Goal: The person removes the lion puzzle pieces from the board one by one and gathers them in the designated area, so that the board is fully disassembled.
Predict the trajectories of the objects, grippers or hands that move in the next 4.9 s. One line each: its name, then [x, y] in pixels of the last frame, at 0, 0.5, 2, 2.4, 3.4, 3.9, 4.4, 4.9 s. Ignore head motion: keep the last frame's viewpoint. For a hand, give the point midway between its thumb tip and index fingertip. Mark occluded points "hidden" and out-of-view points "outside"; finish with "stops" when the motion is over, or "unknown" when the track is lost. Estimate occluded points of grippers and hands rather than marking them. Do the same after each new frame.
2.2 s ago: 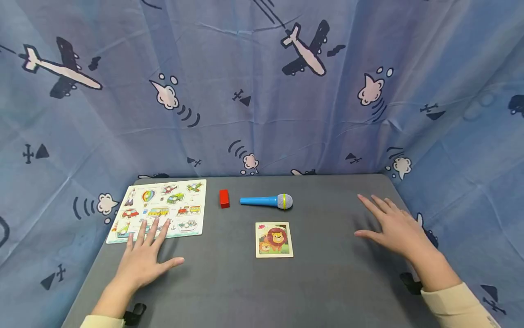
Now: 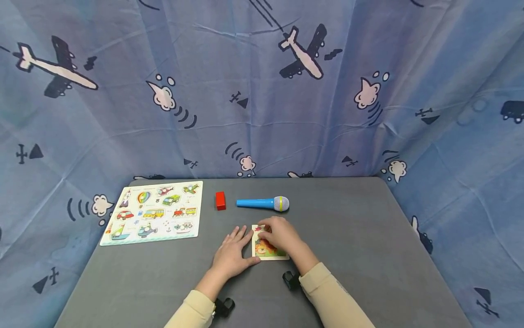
cream puzzle piece with red logo: [260, 230] [260, 230] [263, 230] [284, 219] [307, 222] stops
right hand: [267, 229] [268, 230] [269, 228] [291, 216] [314, 217] [304, 213] [287, 221] [274, 231]

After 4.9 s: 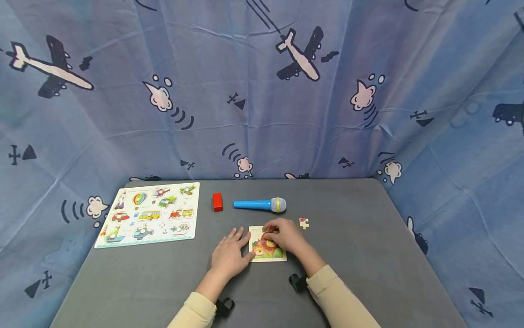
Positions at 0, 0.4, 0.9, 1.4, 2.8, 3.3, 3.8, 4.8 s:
cream puzzle piece with mane top: [267, 233] [266, 233] [266, 232] [267, 227] [319, 222] stops
right hand: [272, 233] [268, 235] [269, 235] [274, 227] [327, 218] [323, 212] [307, 217] [279, 234]

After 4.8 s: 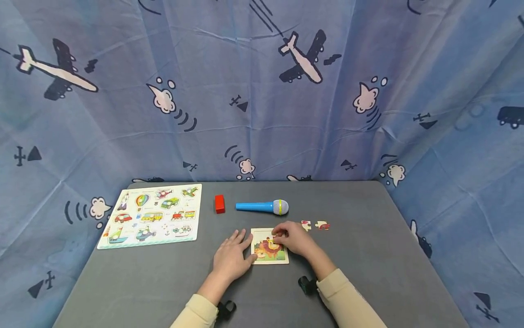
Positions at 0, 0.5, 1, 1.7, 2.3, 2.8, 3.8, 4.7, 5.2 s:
mane and foliage corner puzzle piece: [278, 235] [280, 234] [290, 227] [329, 220] [336, 224] stops
right hand: [281, 236] [282, 238] [296, 225] [335, 214] [343, 218] [340, 210] [305, 216] [271, 230] [264, 244]

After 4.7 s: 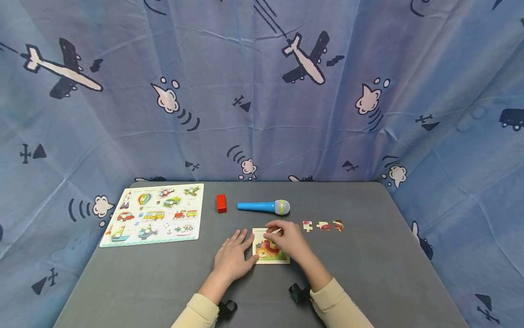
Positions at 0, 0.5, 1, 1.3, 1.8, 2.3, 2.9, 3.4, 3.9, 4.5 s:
green and orange edge puzzle piece: [261, 246] [261, 246] [261, 243] [262, 240] [274, 236] [304, 233] [310, 239] stops
right hand: [273, 230] [265, 243] [266, 244] [265, 241] [279, 231] [313, 230] [319, 235] [316, 228] [294, 226] [274, 238]

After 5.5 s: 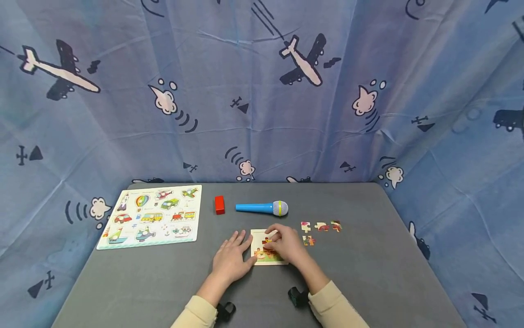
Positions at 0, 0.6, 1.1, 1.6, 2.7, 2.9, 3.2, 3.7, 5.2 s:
red and orange center puzzle piece: [269, 243] [300, 236] [322, 238] stops
lion face edge puzzle piece: [278, 246] [278, 246] [278, 246] [278, 246] [278, 246] [278, 246] [278, 245] [278, 243] [338, 239]
right hand: [274, 239] [308, 228] [330, 232] [333, 236] [288, 238] [284, 242] [283, 245] [282, 244] [349, 234]

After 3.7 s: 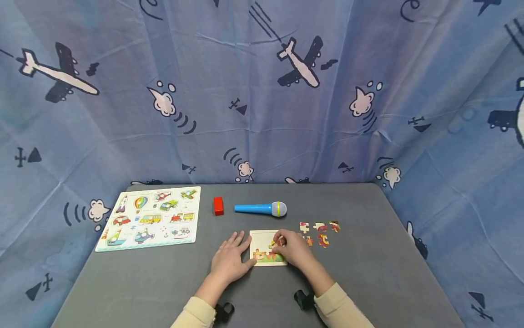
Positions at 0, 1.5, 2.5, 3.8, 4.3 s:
lion face edge puzzle piece: [277, 243] [336, 239] stops
right hand: [281, 245] [348, 234] [344, 230] [287, 244] [268, 250]

